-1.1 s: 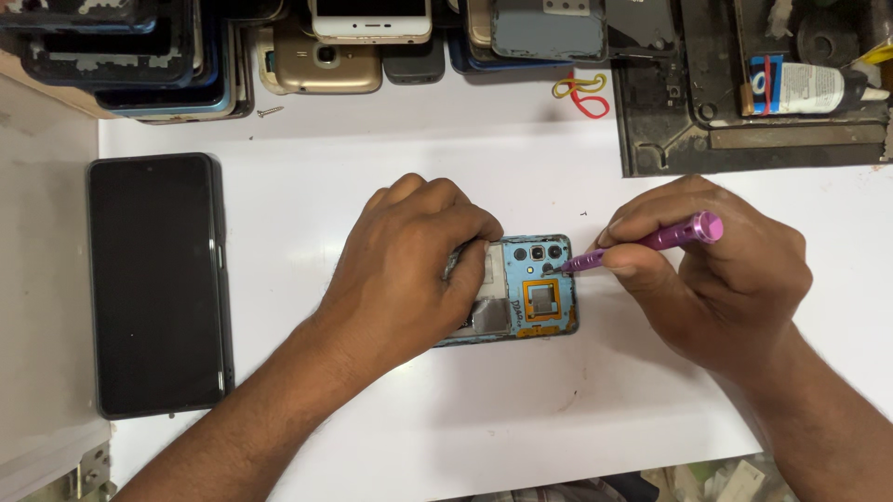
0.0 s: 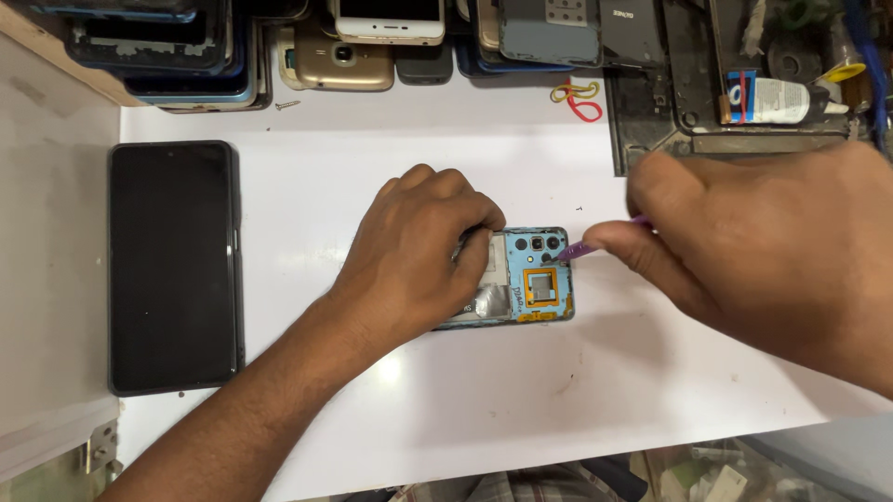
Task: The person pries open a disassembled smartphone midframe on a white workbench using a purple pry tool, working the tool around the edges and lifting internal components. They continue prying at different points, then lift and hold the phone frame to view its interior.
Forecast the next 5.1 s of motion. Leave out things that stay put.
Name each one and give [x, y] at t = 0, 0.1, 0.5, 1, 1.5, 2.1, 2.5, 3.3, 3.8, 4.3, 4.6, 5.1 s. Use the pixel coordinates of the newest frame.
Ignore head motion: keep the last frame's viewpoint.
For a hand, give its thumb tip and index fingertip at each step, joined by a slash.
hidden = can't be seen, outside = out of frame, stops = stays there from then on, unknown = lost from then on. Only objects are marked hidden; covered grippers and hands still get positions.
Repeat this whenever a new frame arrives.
purple screwdriver-style pry tool: [614, 237] [610, 238] [593, 252] [599, 247] [604, 246] [585, 259] [593, 256] [582, 261] [598, 250] [610, 246] [579, 257] [588, 255]
right hand: [611, 247]/[677, 221] [608, 254]/[666, 223] [608, 265]/[593, 236] [622, 267]/[639, 230] [583, 287]/[603, 196] [609, 287]/[603, 256] [608, 274]/[610, 241] [622, 275]/[594, 257] [614, 271]/[623, 235] [603, 280]/[619, 211] [617, 272]/[596, 250] [602, 276]/[608, 239]

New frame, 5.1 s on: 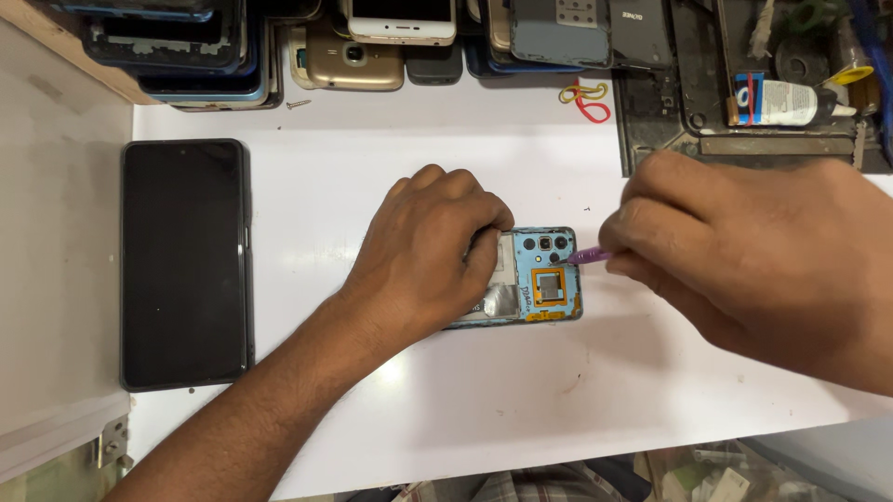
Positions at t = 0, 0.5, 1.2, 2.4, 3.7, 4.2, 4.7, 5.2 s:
light blue opened smartphone midframe: [505, 278] [505, 278] [505, 278] [505, 278] [505, 278] [505, 278] [508, 248] [524, 216]
purple screwdriver-style pry tool: [596, 255] [596, 253] [665, 223] [577, 252] [781, 87] [602, 179] [650, 211] [701, 246]
left hand: [484, 236]/[495, 237] [485, 235]/[496, 236] [484, 234]/[495, 235] [485, 235]/[496, 237] [480, 249]/[484, 233] [473, 227]/[477, 225] [481, 191]/[493, 173] [474, 175]/[480, 154]
right hand: [609, 276]/[616, 240] [601, 272]/[616, 223] [647, 231]/[656, 213] [576, 265]/[583, 236] [753, 70]/[758, 119] [581, 170]/[608, 178] [588, 171]/[614, 175] [610, 200]/[570, 205]

